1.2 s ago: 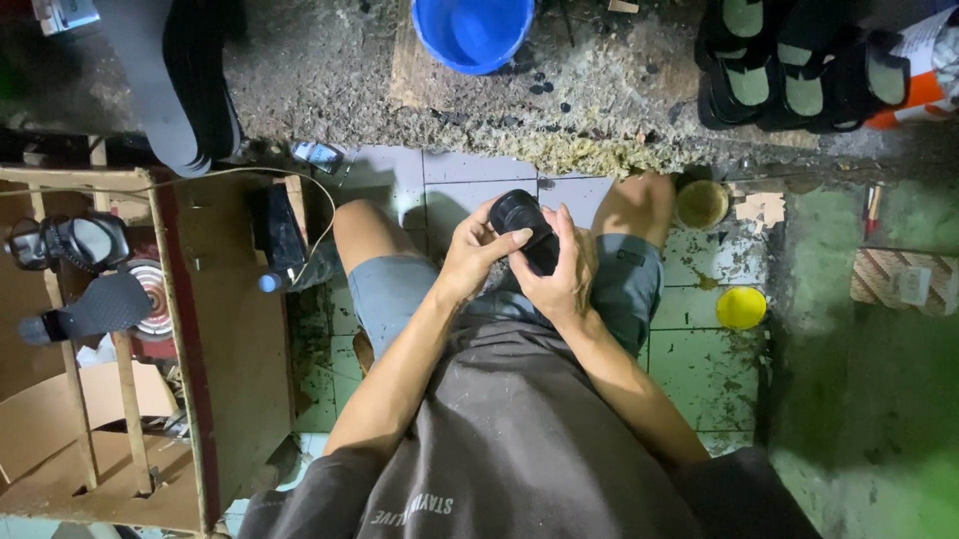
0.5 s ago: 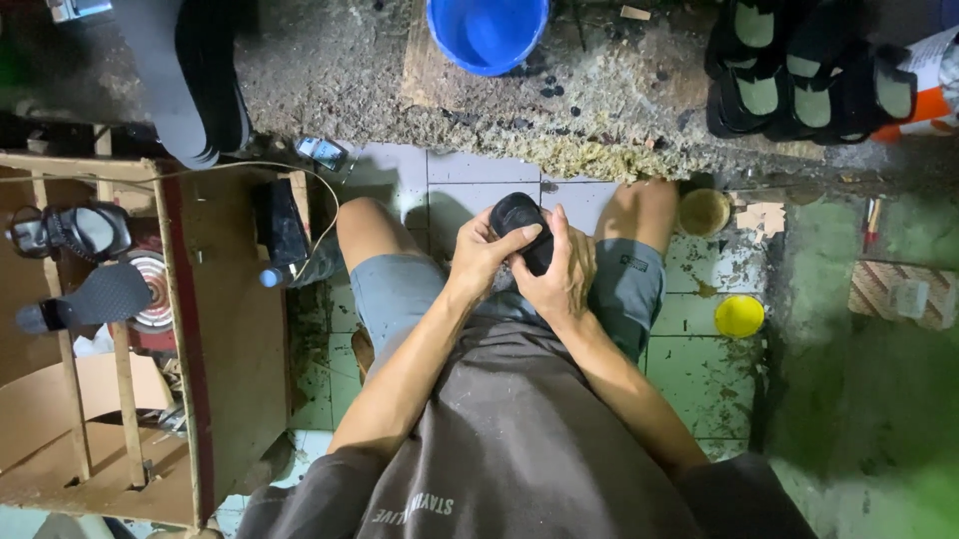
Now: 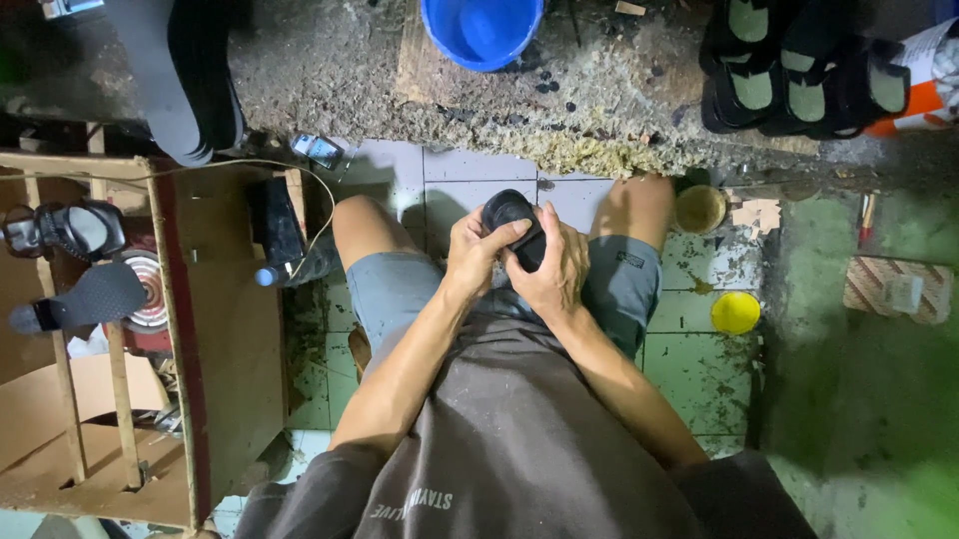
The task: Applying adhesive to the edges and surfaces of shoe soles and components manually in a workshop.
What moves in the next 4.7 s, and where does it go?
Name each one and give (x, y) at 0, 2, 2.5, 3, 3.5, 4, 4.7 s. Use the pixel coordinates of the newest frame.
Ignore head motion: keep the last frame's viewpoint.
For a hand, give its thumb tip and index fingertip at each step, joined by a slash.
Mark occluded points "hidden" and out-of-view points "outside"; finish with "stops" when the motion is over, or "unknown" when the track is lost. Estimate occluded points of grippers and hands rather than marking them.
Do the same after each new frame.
black heel block with pale green inside: (883, 88) (883, 88) (883, 88) (883, 88) (824, 114) (452, 292) (478, 302)
right hand: (513, 241)/(549, 204) (467, 258)/(484, 210) (492, 263)/(515, 212) (789, 97)/(955, 39) (742, 138)/(926, 105) (496, 202)/(494, 161) (551, 253)/(560, 222)

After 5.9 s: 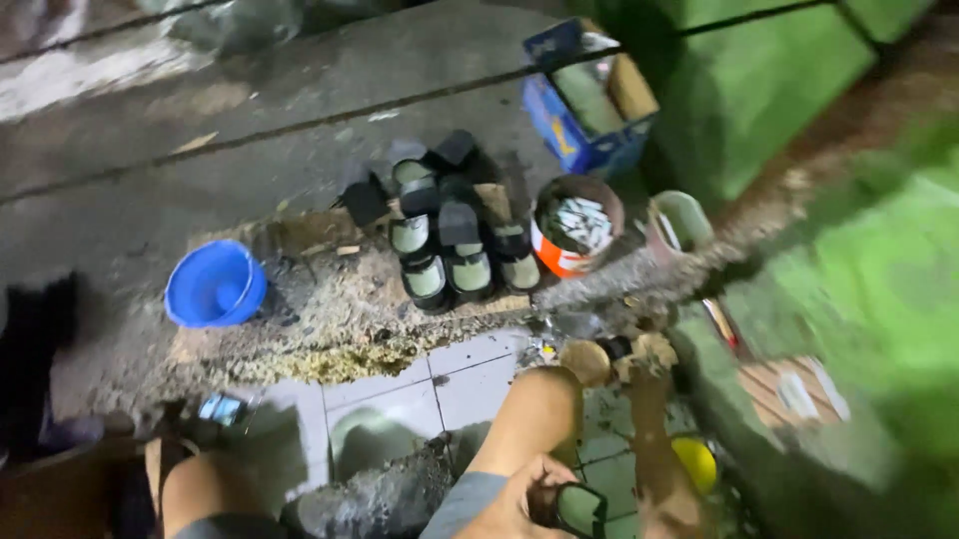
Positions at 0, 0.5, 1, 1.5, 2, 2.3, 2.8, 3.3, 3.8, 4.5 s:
black heel block with pale green inside: (577, 509) (589, 470) (601, 433) (390, 479) outside outside (62, 500) outside outside outside
black heel block with pale green inside: (614, 350) (616, 336) (651, 365) (440, 245) (450, 252) (461, 265) stops
left hand: (575, 532)/(571, 479) (573, 463)/(605, 457) (594, 473)/(610, 436) (405, 478)/(439, 450) outside/(253, 490) outside/(214, 483) (169, 508)/(142, 475) (118, 473)/(50, 459) (74, 501)/(47, 462) (97, 524)/(101, 449)
right hand: (630, 379)/(628, 362) (607, 333)/(651, 337) (651, 377)/(674, 377) (443, 269)/(457, 241) (427, 256)/(445, 220) (253, 285)/(250, 259) (200, 257)/(202, 237) (9, 504)/(3, 460) (15, 533)/(21, 444) outside

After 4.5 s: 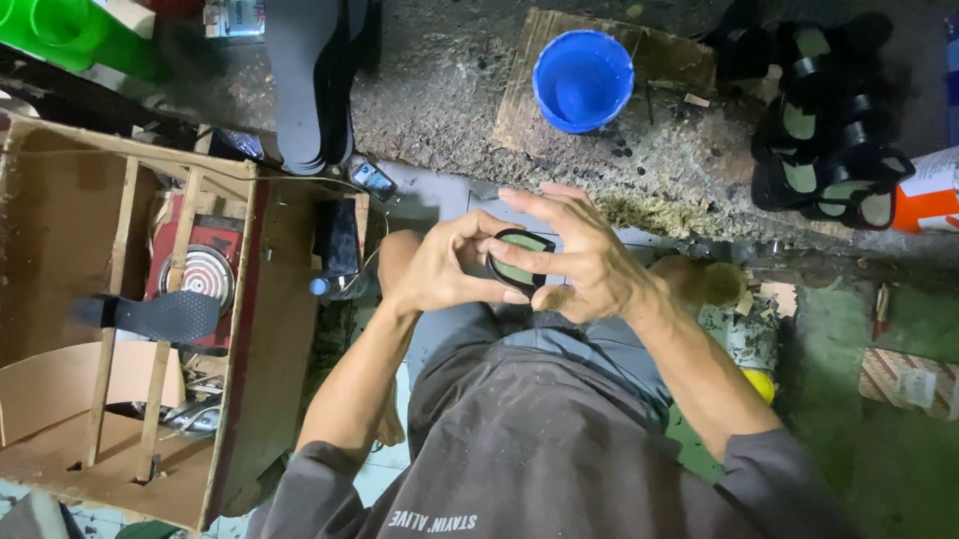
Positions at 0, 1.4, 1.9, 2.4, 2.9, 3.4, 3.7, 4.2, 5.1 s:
black heel block with pale green inside: (518, 259) (513, 252) (602, 249) (630, 255) (611, 292) (590, 285) (587, 283) (570, 279) (564, 276)
flat black shoe sole: (297, 72) (297, 72) (301, 63) (484, 276) (603, 302) (592, 301) (588, 301) (576, 299) (569, 296)
left hand: (513, 293)/(514, 231) (501, 221)/(519, 244) (329, 191)/(302, 131) (437, 253)/(448, 233) (568, 250)/(595, 256) (565, 258)/(584, 273) (558, 262)/(571, 281) (585, 286)/(572, 268) (575, 283)/(566, 279)
right hand: (544, 321)/(491, 256) (515, 296)/(555, 205) (603, 279)/(647, 196) (648, 284)/(669, 210) (589, 307)/(672, 280) (574, 297)/(635, 271) (574, 297)/(629, 269) (566, 301)/(614, 269) (559, 297)/(600, 269)

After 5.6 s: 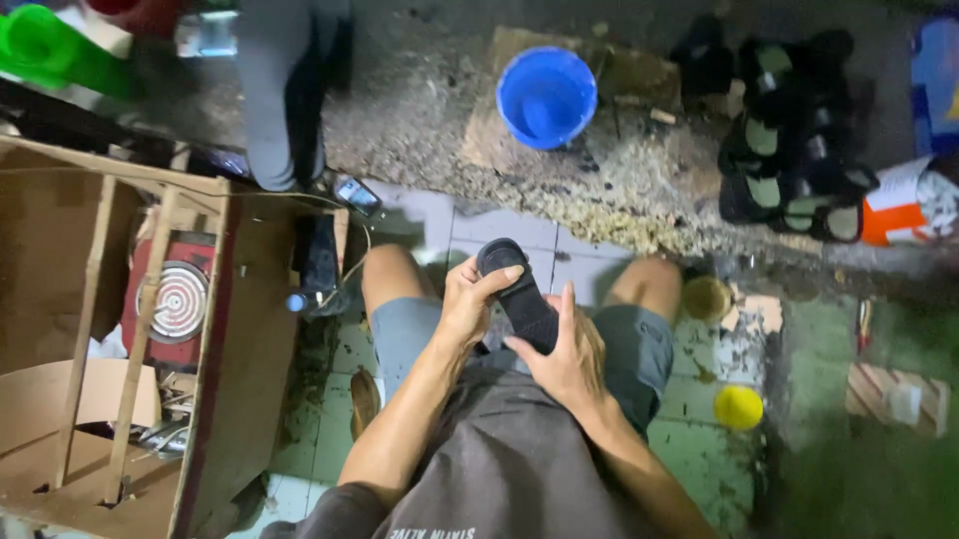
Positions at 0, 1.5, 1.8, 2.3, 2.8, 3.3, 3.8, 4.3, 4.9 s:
black heel block with pale green inside: (802, 210) (802, 210) (809, 209) (823, 208) (825, 208) (515, 308) (455, 304) (474, 271) (492, 272)
left hand: (518, 269)/(508, 266) (504, 329)/(511, 322) (540, 331)/(530, 339) (566, 338)/(564, 333) (552, 344)/(554, 346) (529, 332)/(517, 280) (465, 325)/(449, 288) (498, 294)/(442, 263) (505, 307)/(469, 255)
right hand: (509, 337)/(566, 286) outside (777, 183)/(931, 135) (822, 199)/(922, 171) (791, 214)/(919, 160) (536, 292)/(568, 208) (541, 112)/(567, 55) (467, 302)/(459, 253) (485, 329)/(470, 263)

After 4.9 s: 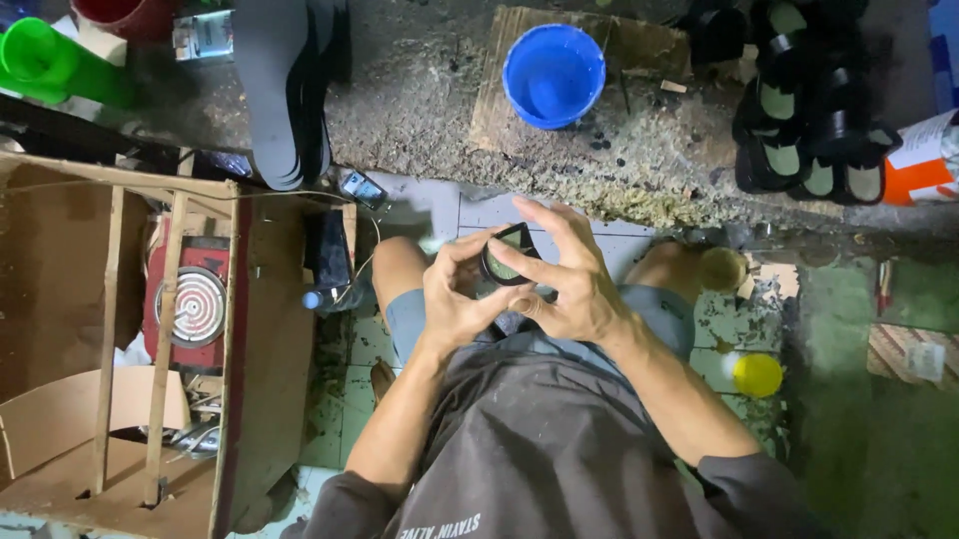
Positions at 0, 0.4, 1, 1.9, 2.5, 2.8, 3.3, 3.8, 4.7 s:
black heel block with pale green inside: (508, 255) (512, 276) (510, 271) (495, 266) (591, 279) (603, 286) (642, 280) (582, 292) (554, 282)
flat black shoe sole: (271, 82) (271, 82) (271, 82) (271, 82) (271, 82) (271, 71) (539, 317) (588, 301) (564, 300)
left hand: (525, 289)/(486, 239) (509, 313)/(512, 254) (488, 243)/(516, 270) (464, 245)/(502, 246) (466, 225)/(449, 198) (295, 205)/(280, 146) (498, 261)/(509, 253) (571, 300)/(562, 253) (560, 289)/(554, 261)
right hand: (509, 312)/(489, 247) (567, 312)/(493, 294) (507, 324)/(487, 252) (527, 324)/(518, 254) (571, 313)/(629, 211) (594, 317)/(646, 231) (656, 310)/(682, 235) (571, 310)/(639, 280) (556, 302)/(600, 274)

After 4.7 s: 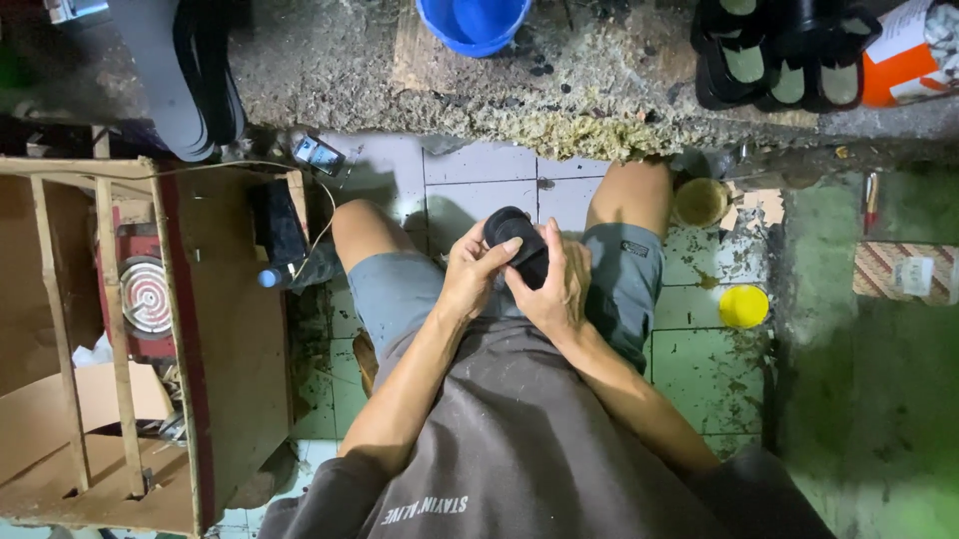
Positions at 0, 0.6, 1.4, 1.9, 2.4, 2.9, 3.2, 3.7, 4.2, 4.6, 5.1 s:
black heel block with pale green inside: (511, 235) (503, 237) (494, 218) (509, 224) (616, 176) hidden hidden hidden hidden hidden hidden
flat black shoe sole: (521, 253) (514, 254) (521, 254) (525, 251) (640, 222) (850, 138) outside outside hidden hidden hidden
black heel block with pale green inside: (848, 30) (848, 30) (848, 30) (848, 30) (848, 30) (848, 30) (848, 30) (690, 113) (551, 185) (463, 248) (458, 246)
left hand: (518, 241)/(510, 212) (522, 241)/(512, 234) (494, 213)/(497, 214) (457, 200)/(508, 210) (494, 198)/(543, 197) (508, 235)/(513, 234) (499, 234)/(505, 234) (498, 238)/(504, 236) (521, 234)/(508, 201) (440, 248)/(439, 231) (445, 273)/(431, 232)
right hand: (512, 256)/(552, 221) (508, 257)/(540, 221) (516, 278)/(557, 218) (507, 273)/(552, 216) (607, 264)/(732, 161) unknown

